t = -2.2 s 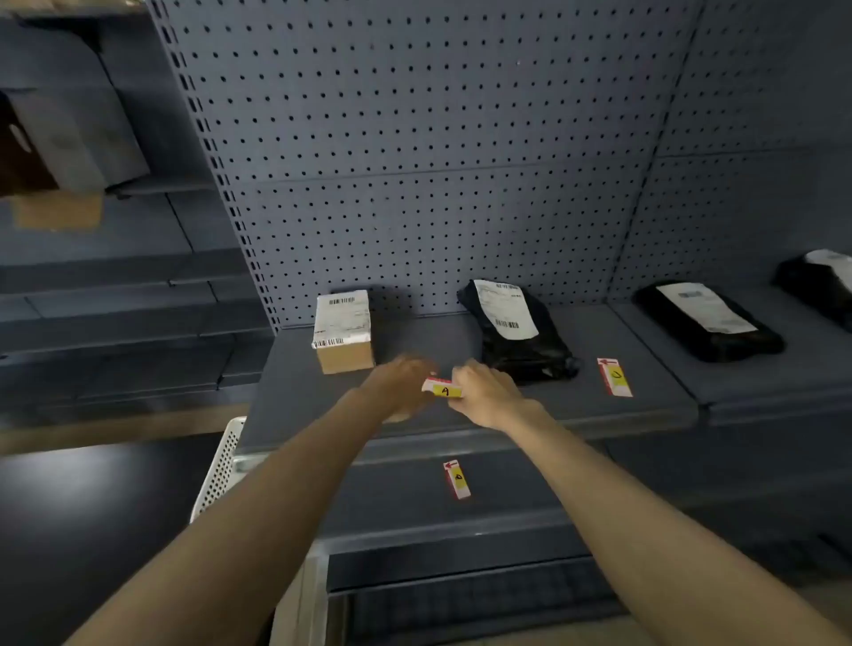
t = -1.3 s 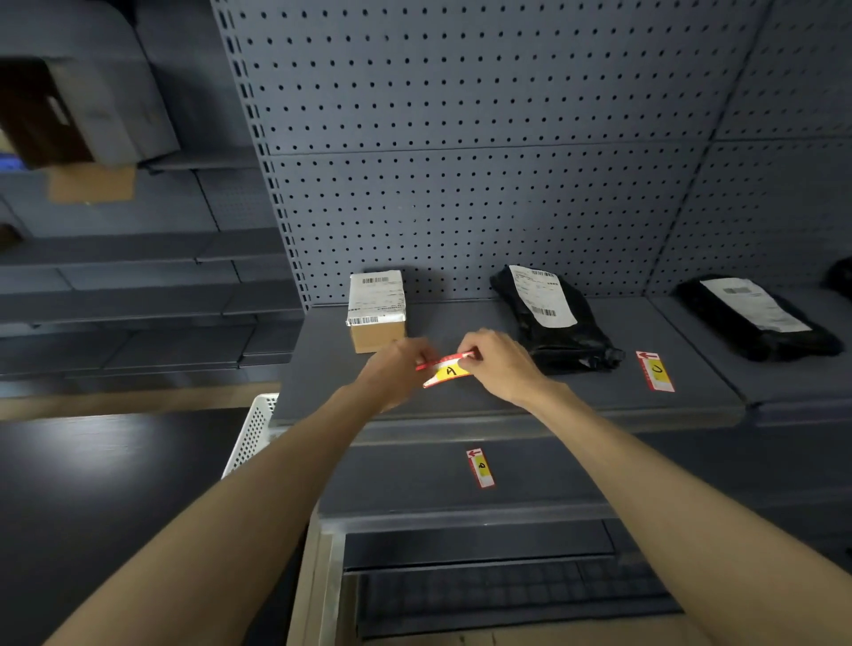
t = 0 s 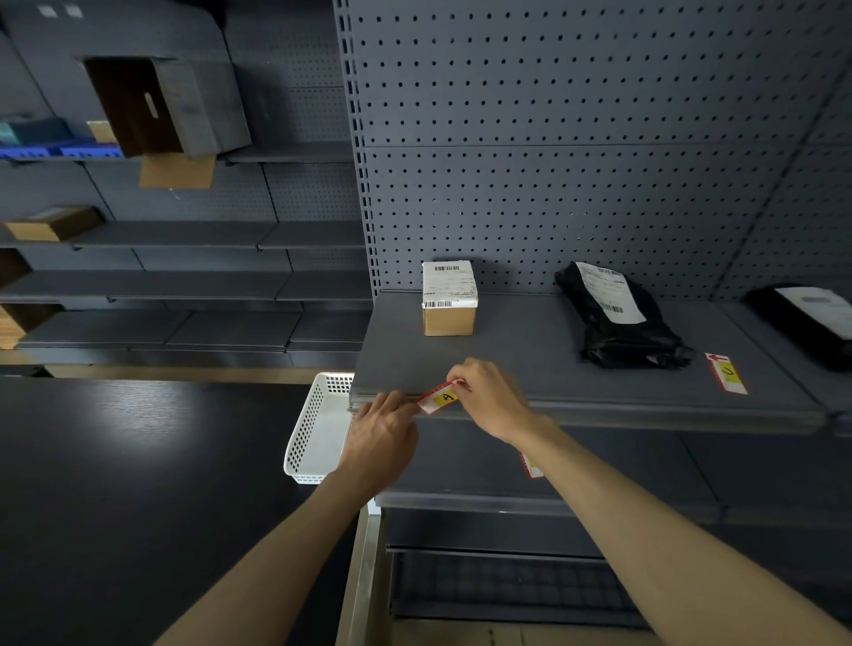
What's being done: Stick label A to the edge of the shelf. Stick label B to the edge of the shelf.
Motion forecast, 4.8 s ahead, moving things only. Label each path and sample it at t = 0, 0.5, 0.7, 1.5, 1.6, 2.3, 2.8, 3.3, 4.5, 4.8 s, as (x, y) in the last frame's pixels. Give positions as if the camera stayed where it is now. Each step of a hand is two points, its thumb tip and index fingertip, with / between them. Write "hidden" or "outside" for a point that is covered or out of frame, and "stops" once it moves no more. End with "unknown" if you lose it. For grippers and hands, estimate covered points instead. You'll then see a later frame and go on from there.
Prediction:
red and yellow label B: (531, 468) (531, 468) (531, 468) (531, 468) (531, 468) (573, 467) (667, 477) (698, 392) (670, 409) (701, 404)
left hand: (411, 423)/(422, 406) (410, 419)/(422, 400) (443, 431)/(439, 435) (559, 464)/(537, 456) (555, 465)/(529, 458) (565, 467)/(565, 466) (645, 477)/(651, 474) (641, 444)/(634, 412) (647, 413)/(642, 403) (721, 359)/(702, 362)
right hand: (459, 378)/(451, 388) (449, 383)/(449, 368) (487, 389)/(502, 397) (593, 461)/(605, 464) (583, 463)/(594, 466) (588, 469)/(592, 463) (697, 480)/(691, 481) (736, 388)/(724, 386) (693, 393)/(685, 365) (780, 365)/(776, 358)

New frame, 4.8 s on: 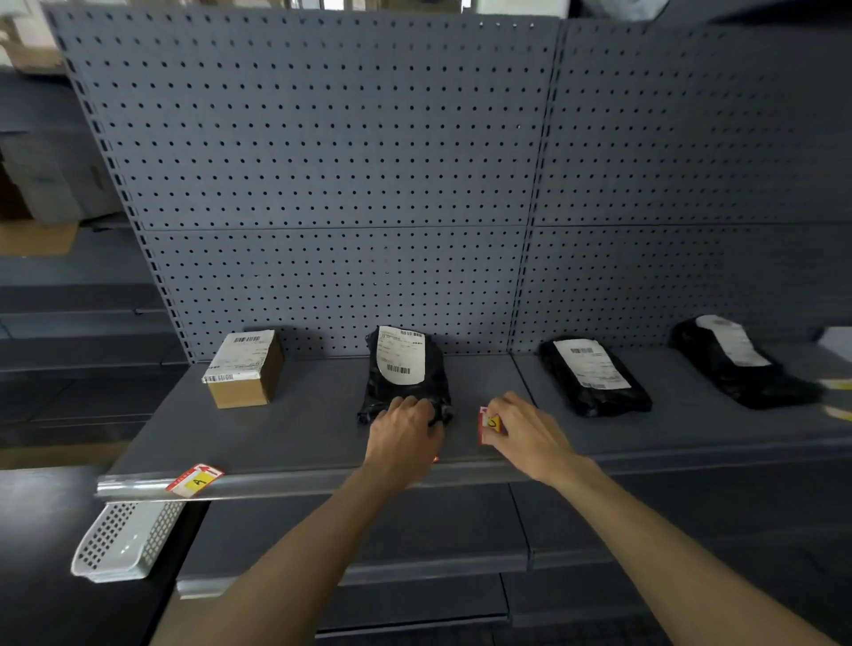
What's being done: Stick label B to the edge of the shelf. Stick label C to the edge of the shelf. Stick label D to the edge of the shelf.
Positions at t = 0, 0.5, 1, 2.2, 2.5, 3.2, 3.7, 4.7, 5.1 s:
red and yellow label C: (490, 424) (492, 416) (501, 416) (664, 444) (661, 446) (659, 442) (657, 441) (668, 448) (668, 448)
left hand: (434, 419)/(426, 423) (502, 419)/(473, 410) (505, 418)/(488, 410) (637, 474)/(629, 451) (636, 497)/(626, 464) (638, 504)/(627, 468) (641, 480)/(633, 455) (683, 433)/(665, 425) (813, 396)/(783, 387)
right hand: (484, 421)/(489, 414) (516, 410)/(510, 391) (517, 413)/(519, 406) (691, 435)/(688, 439) (687, 434)/(686, 440) (683, 432)/(681, 437) (679, 431)/(675, 435) (741, 427)/(739, 419) outside

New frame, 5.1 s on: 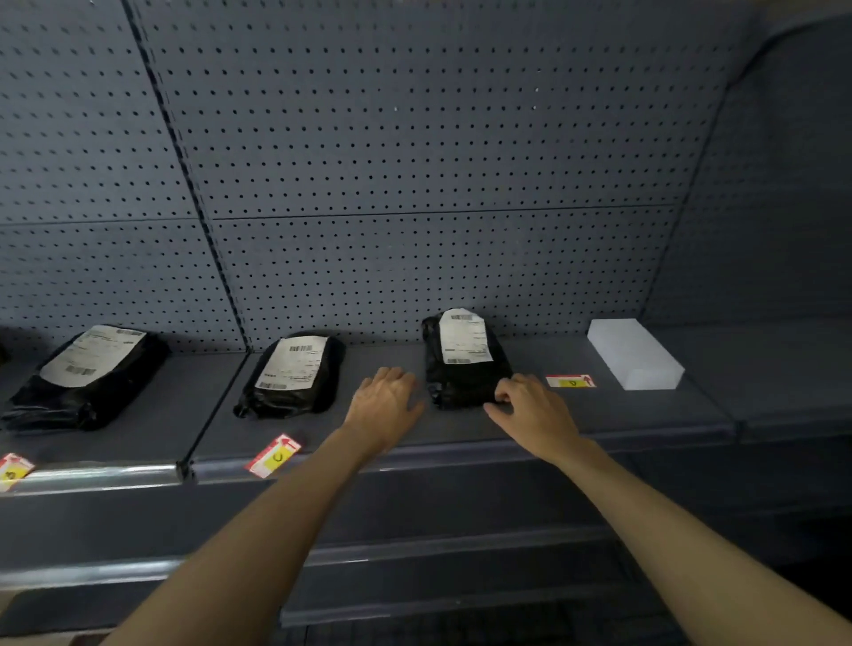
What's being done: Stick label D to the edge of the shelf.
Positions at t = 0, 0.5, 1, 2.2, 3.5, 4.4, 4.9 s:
red and yellow label D: (570, 381) (570, 381) (572, 380) (477, 401) (482, 449) (479, 446) hidden
left hand: (423, 398)/(410, 388) (564, 378)/(554, 365) (568, 380)/(555, 364) (451, 403)/(450, 401) (460, 476)/(460, 466) (458, 466)/(463, 443) (522, 406)/(521, 393)
right hand: (485, 402)/(498, 401) (594, 379)/(602, 378) (588, 381)/(585, 376) (497, 389)/(490, 394) (496, 431)/(500, 446) (492, 429)/(488, 433) (561, 408)/(570, 404)

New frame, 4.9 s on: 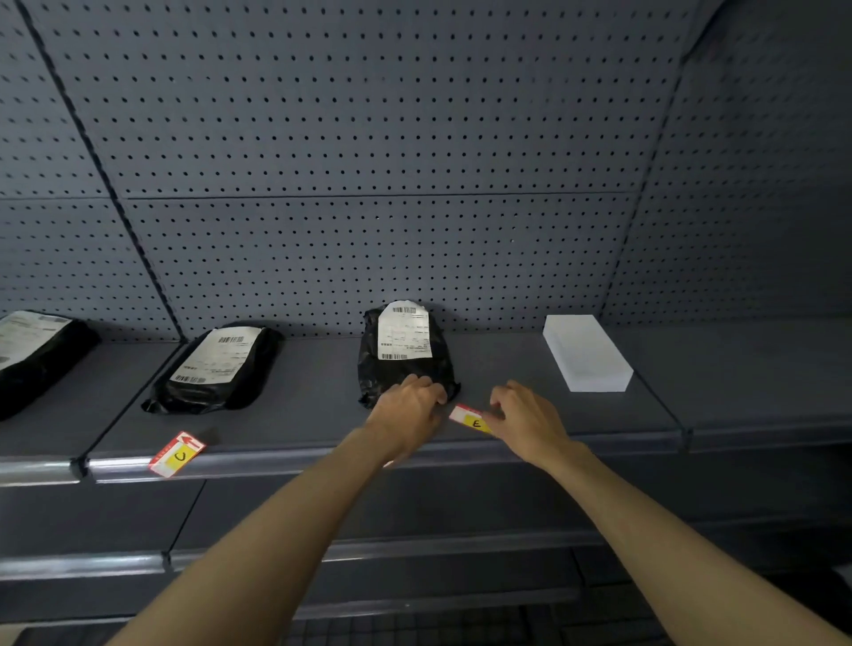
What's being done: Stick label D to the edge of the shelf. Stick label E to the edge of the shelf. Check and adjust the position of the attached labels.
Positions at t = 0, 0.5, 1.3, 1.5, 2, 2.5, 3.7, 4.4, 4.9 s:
red and yellow label E: (471, 420) (489, 418) (620, 410) (669, 422) (687, 425) (674, 434) (691, 456) hidden hidden
left hand: (440, 407)/(443, 393) (477, 420)/(478, 404) (590, 406)/(582, 409) (612, 441)/(610, 429) (621, 459)/(618, 426) (623, 465)/(617, 434) (287, 434)/(264, 439) outside outside
right hand: (484, 410)/(496, 407) (488, 423)/(503, 403) (629, 401)/(631, 402) (674, 414)/(676, 414) (684, 420)/(686, 421) (660, 422)/(664, 426) (382, 412)/(412, 408) outside outside

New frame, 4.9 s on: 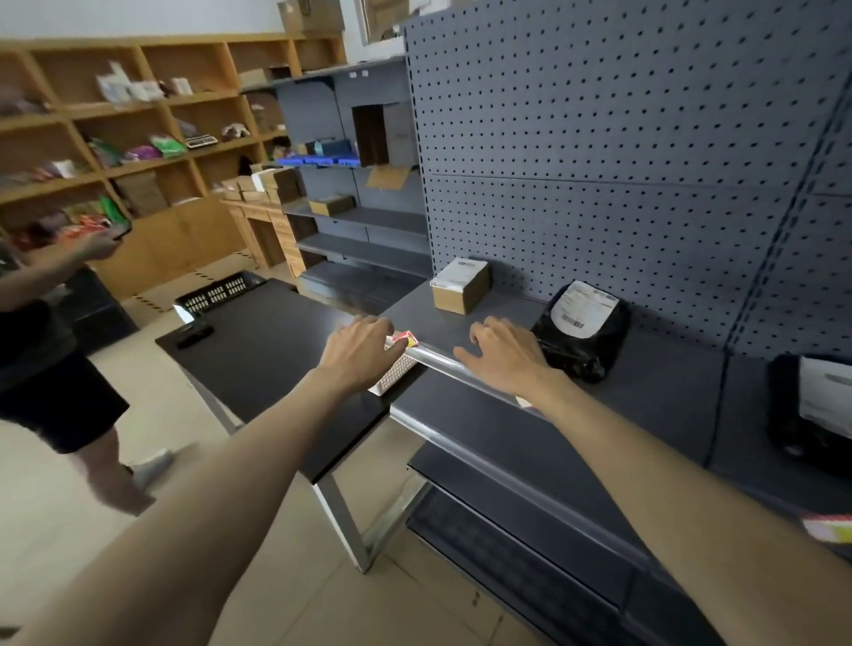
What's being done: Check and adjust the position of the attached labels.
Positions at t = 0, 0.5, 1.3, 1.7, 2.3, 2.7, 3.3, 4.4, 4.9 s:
red and yellow label B: (523, 401) (523, 401) (523, 401) (523, 401) (523, 401) (535, 396) (541, 404) (527, 403) (527, 403)
red and yellow label C: outside outside outside outside outside outside outside outside (846, 528)
left hand: (408, 334)/(389, 336) (378, 330)/(378, 320) (387, 344)/(383, 344) (380, 346)/(379, 346) (463, 345)/(467, 343) (514, 382)/(517, 376) (497, 400)/(505, 395) (697, 414)/(674, 400) (821, 512)/(804, 495)
right hand: (457, 344)/(478, 345) (400, 336)/(421, 331) (415, 341)/(414, 346) (417, 356)/(417, 352) (500, 355)/(513, 354) (545, 381)/(553, 377) (560, 397)/(559, 403) (749, 453)/(781, 448) outside

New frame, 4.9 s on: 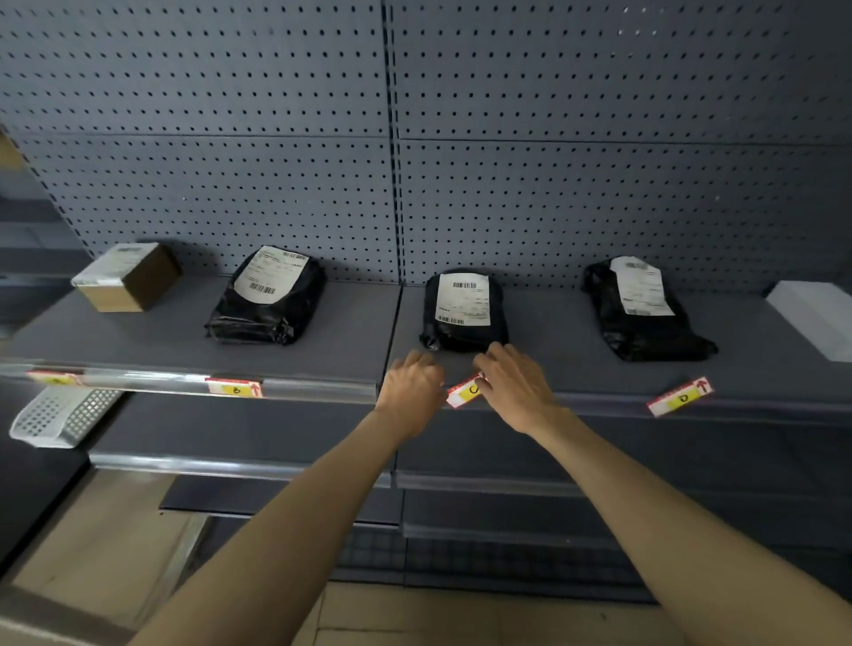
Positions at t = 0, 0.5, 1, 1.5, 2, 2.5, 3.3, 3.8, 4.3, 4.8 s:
red and yellow label D: (680, 396) (680, 396) (680, 396) (680, 396) (690, 402) (687, 405) stops
left hand: (444, 386)/(437, 378) (428, 401)/(437, 396) (499, 360)/(485, 349) (661, 371)/(640, 356) (662, 398)/(650, 399) (640, 414)/(651, 413) (771, 356)/(740, 345) outside outside outside
right hand: (476, 374)/(477, 363) (499, 397)/(498, 396) (530, 371)/(542, 359) (698, 371)/(702, 355) (710, 380)/(708, 382) (716, 397)/(720, 403) (827, 363)/(828, 350) outside outside outside

